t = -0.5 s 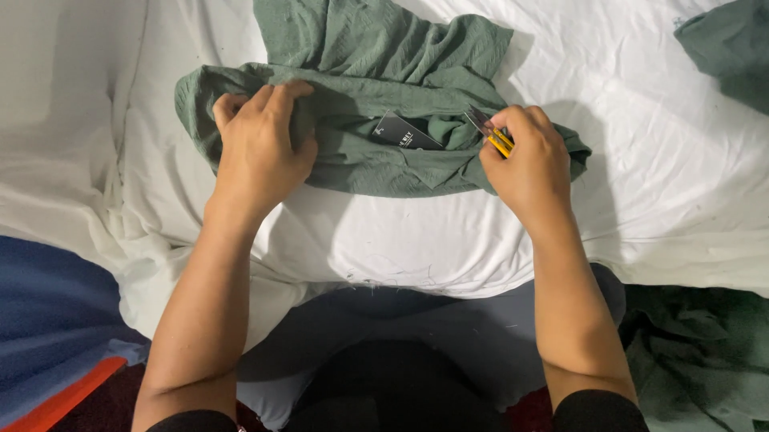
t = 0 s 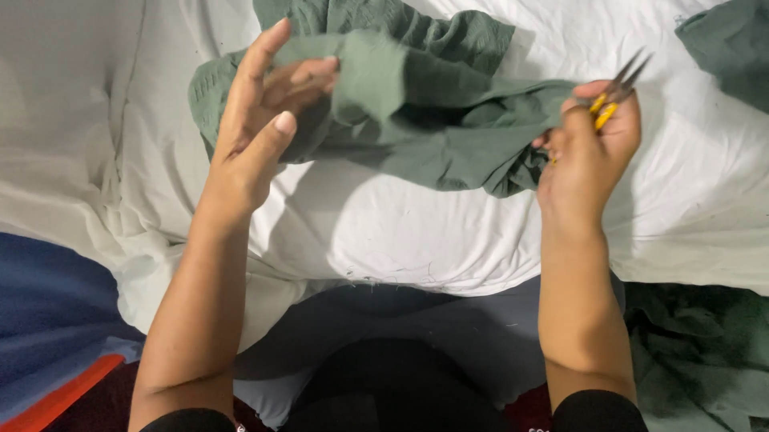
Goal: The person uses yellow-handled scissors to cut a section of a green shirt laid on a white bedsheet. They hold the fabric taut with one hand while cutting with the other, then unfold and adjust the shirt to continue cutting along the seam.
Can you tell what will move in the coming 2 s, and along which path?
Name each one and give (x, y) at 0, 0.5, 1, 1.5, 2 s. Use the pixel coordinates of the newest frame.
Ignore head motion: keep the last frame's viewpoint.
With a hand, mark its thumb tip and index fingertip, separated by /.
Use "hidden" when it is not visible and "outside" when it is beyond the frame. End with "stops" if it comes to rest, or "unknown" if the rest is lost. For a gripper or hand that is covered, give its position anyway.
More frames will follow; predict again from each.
yellow-handled scissors: (612, 100) (526, 130) (459, 145) (460, 138) (470, 135)
left hand: (290, 117)/(282, 30) (321, 118)/(320, 88) (386, 153)/(378, 149) (425, 175)/(404, 152) (407, 163)/(412, 146)
right hand: (573, 112)/(583, 98) (501, 114)/(510, 113) (435, 143)/(450, 126) (429, 159)/(440, 148) (442, 142)/(445, 131)

